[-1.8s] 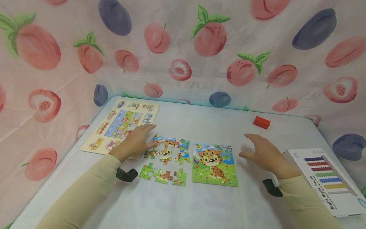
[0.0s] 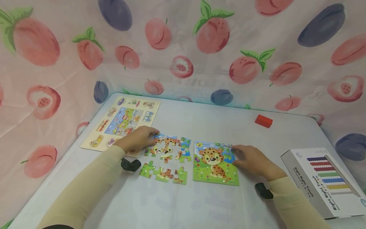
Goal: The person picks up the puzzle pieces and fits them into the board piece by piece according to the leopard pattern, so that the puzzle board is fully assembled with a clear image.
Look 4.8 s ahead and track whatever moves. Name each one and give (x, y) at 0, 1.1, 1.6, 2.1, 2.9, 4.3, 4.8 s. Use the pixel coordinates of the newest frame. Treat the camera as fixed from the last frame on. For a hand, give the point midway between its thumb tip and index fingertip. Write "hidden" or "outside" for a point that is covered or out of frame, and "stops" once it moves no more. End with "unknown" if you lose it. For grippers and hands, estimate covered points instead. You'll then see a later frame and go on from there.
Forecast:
blue sky jigsaw piece with yellow butterfly: (160, 137) (159, 136) (157, 135) (170, 138) (190, 146) (200, 148) (199, 148)
left hand: (160, 138) (160, 138) (159, 135) (172, 139) (193, 146) (203, 151) (203, 150)

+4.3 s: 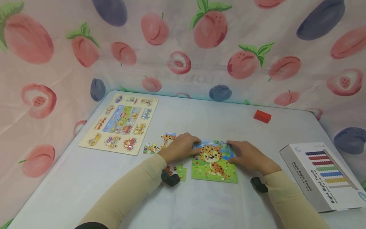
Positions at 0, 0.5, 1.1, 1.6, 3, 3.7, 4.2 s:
left hand: (202, 147) (202, 147) (201, 146) (202, 146) (174, 135) (170, 135) (169, 135)

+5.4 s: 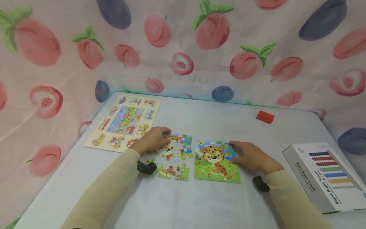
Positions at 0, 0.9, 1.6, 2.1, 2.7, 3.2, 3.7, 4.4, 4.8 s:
jigsaw piece with leopard's spotted forehead: (174, 138) (175, 138) (176, 135) (183, 137) (193, 141) (201, 144) (205, 146) (211, 146) (212, 146)
left hand: (171, 135) (171, 135) (174, 132) (182, 134) (192, 140) (198, 142) (203, 144) (207, 145) (210, 145)

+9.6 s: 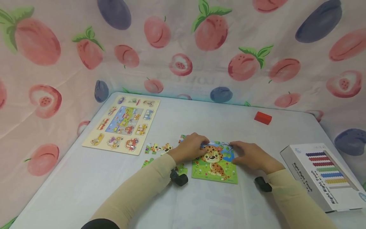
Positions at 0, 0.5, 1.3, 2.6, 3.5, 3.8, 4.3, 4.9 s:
blue jigsaw piece with green leaves: (182, 138) (182, 138) (182, 138) (182, 138) (185, 139) (185, 139) (189, 135) (206, 140)
left hand: (209, 147) (209, 146) (203, 145) (185, 138) (184, 138) (183, 138) (187, 134) (204, 139)

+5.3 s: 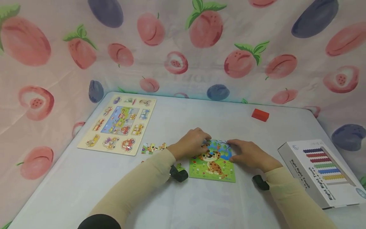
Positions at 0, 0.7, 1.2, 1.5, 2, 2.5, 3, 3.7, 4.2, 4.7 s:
blue jigsaw piece with green leaves: (213, 145) (222, 146) stops
left hand: (210, 143) (219, 145) (221, 146) (221, 145) (220, 145) (220, 146) (205, 142) (174, 139) (155, 144) (146, 146)

